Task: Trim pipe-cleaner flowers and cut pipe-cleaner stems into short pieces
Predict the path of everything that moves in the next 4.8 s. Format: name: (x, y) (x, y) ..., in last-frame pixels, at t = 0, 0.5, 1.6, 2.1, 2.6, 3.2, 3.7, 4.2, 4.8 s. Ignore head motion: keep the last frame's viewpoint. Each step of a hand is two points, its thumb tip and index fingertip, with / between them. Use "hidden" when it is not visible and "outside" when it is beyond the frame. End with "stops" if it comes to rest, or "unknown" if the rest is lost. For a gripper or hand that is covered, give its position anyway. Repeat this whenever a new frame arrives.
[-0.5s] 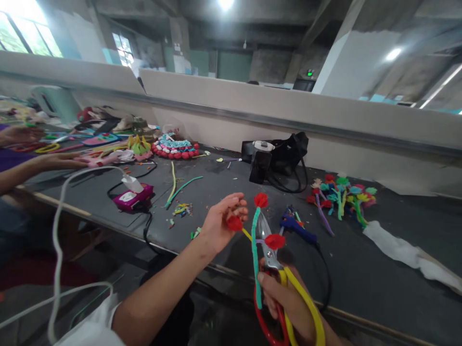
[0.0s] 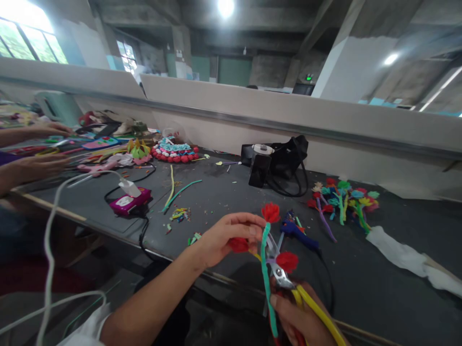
scissors with red and yellow handles: (286, 285) (286, 295) (294, 281) (295, 286) (295, 288) (292, 286) (303, 275) (289, 284) (286, 281)
red pipe-cleaner flower sprig with green stem: (264, 248) (258, 259) (262, 266) (263, 269) (265, 272) (262, 268) (258, 256) (260, 256) (263, 261)
left hand: (258, 233)/(265, 227) (264, 245)/(266, 246) (273, 253)/(268, 250) (273, 260)/(269, 253) (277, 263)/(272, 256) (276, 251)/(265, 251) (269, 239)/(267, 247) (270, 239)/(271, 249) (274, 245)/(274, 252)
right hand: (270, 295)/(279, 310) (270, 296)/(276, 318) (293, 289)/(290, 263) (294, 290)/(289, 267) (295, 296)/(288, 276) (288, 282)/(282, 285) (290, 267)/(287, 264) (280, 277)/(278, 268) (282, 280)/(278, 268)

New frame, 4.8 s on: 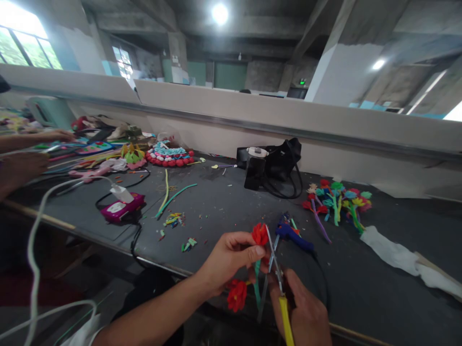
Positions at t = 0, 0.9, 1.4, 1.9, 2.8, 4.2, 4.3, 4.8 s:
scissors with red and yellow handles: (281, 286) (287, 286) (287, 291) stops
right hand: (276, 285)/(273, 273) (277, 281)/(275, 273) (279, 287)/(277, 279) (285, 286)/(283, 271) (282, 285)/(283, 273) (277, 286)/(274, 287) (277, 287)/(277, 290) (287, 284)/(285, 276)

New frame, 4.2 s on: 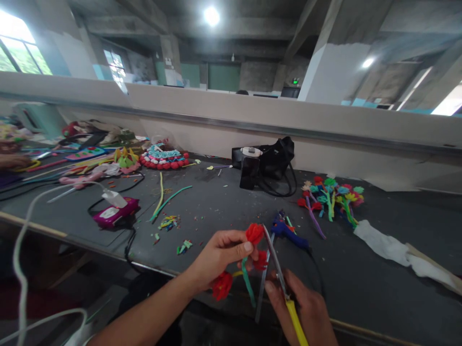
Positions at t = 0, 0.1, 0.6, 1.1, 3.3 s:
red pipe-cleaner flower sprig with green stem: (244, 263) (244, 263) (243, 264) (243, 264) (242, 277)
left hand: (256, 246)/(258, 260) (257, 246)/(257, 259) (256, 248)/(254, 261) (257, 249)/(254, 262) (260, 279)/(262, 284)
right hand: (270, 285)/(268, 285) (271, 285)/(271, 288) (281, 282)/(280, 274) (284, 286)/(281, 282) unknown

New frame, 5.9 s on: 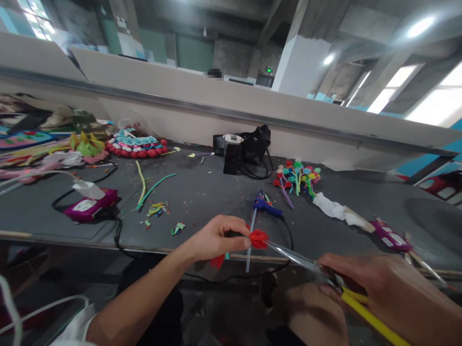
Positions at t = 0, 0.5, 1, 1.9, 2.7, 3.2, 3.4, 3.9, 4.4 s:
scissors with red and yellow handles: (331, 282) hidden hidden (327, 256) (325, 254) (326, 258) (324, 255) (323, 256) (343, 264)
red pipe-cleaner flower sprig with green stem: (242, 243) (242, 244) (240, 241) (238, 248) (237, 249) (236, 251) (236, 250) (235, 251) (235, 246)
left hand: (253, 245)/(255, 249) (254, 245)/(254, 250) (252, 238)/(254, 245) (248, 239)/(249, 254) (248, 239)/(248, 256) (248, 243)/(246, 258) (248, 241)/(246, 256) (249, 241)/(245, 256) (248, 244)/(249, 252)

